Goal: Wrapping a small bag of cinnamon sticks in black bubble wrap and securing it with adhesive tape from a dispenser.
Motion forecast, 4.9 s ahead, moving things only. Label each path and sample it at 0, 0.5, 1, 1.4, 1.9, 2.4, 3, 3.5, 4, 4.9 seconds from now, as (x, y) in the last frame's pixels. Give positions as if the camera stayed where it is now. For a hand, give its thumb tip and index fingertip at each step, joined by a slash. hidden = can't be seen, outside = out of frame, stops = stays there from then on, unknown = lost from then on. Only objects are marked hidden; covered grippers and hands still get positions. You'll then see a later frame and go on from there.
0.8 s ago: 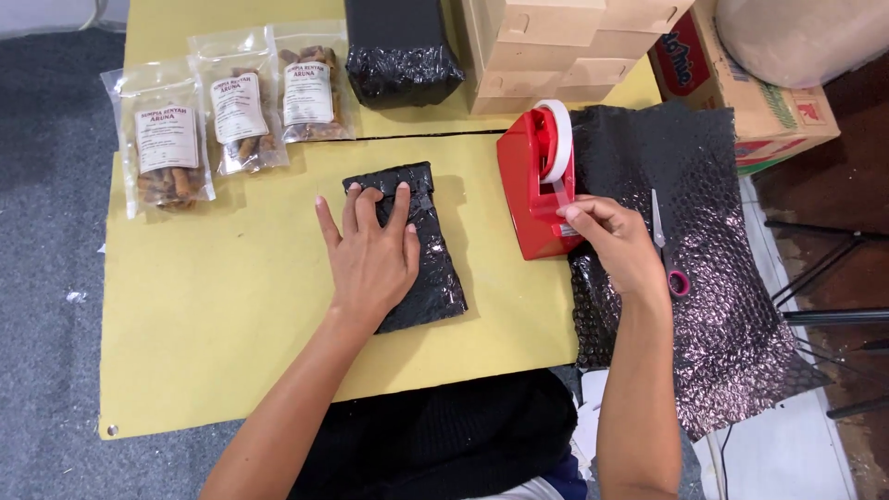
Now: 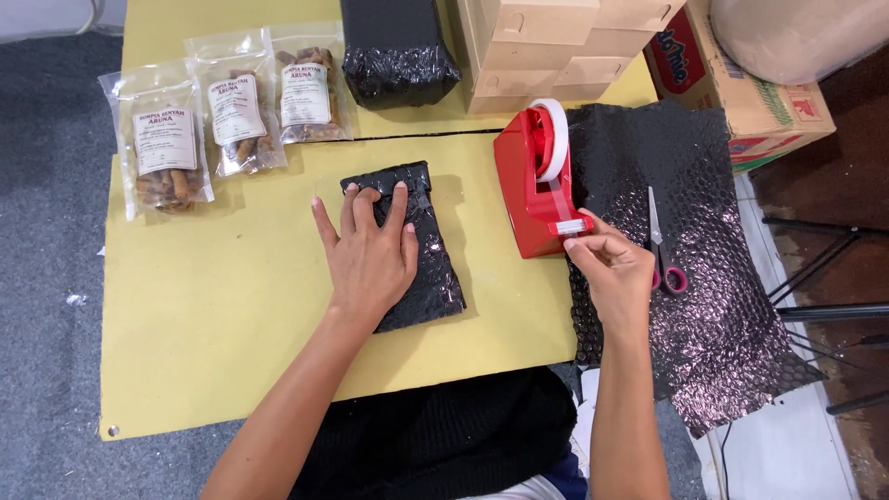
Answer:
small black bubble-wrapped packet: (410, 247) (412, 255) (428, 253) (431, 252) (430, 253) (431, 250) (432, 251) (429, 236) stops
strip of clear tape: (572, 235) (515, 266) (406, 190) (392, 192) (390, 190) (392, 197) stops
strip of clear tape: hidden hidden hidden hidden hidden hidden hidden (560, 199) (571, 201) (488, 269)
left hand: (406, 224)/(400, 189) (399, 235)/(392, 201) (408, 263)/(398, 219) (412, 261)/(400, 222) (413, 260)/(401, 222) (413, 259)/(399, 220) (417, 259)/(404, 220) (396, 241)/(388, 199) (362, 242)/(372, 209) (353, 245)/(373, 213)
right hand: (563, 247)/(568, 239) (511, 267)/(511, 257) (412, 204)/(414, 177) (401, 201)/(403, 187) (395, 198)/(406, 184) (399, 201)/(421, 178) (439, 235)/(461, 212) (576, 206)/(572, 199) (572, 221)/(578, 213) (490, 272)/(488, 258)

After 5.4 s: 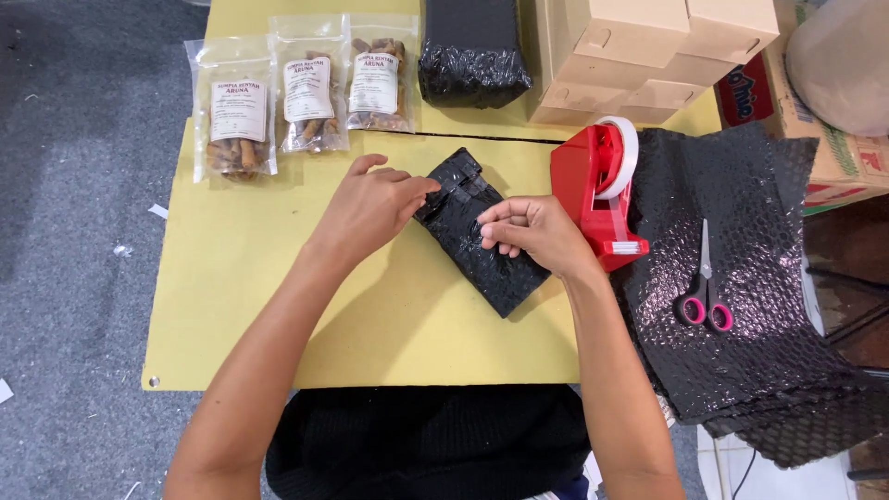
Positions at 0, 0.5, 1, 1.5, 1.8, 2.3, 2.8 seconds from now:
small black bubble-wrapped packet: (482, 232) (480, 230) (487, 225) (487, 226) (492, 225) (496, 217) (482, 207)
strip of clear tape: (481, 226) (452, 204) (436, 203) (436, 206) (440, 211) (443, 222) (438, 224)
left hand: (418, 199)/(427, 192) (422, 214)/(437, 203) (421, 217)/(441, 200) (421, 213)/(444, 201) (425, 220)/(446, 199) (427, 220)/(449, 194) (405, 208)/(409, 162)
right hand: (483, 234)/(479, 220) (452, 225)/(449, 185) (437, 217)/(438, 191) (439, 218)/(443, 194) (444, 220)/(451, 194) (449, 227)/(484, 201) (514, 258)/(532, 272)

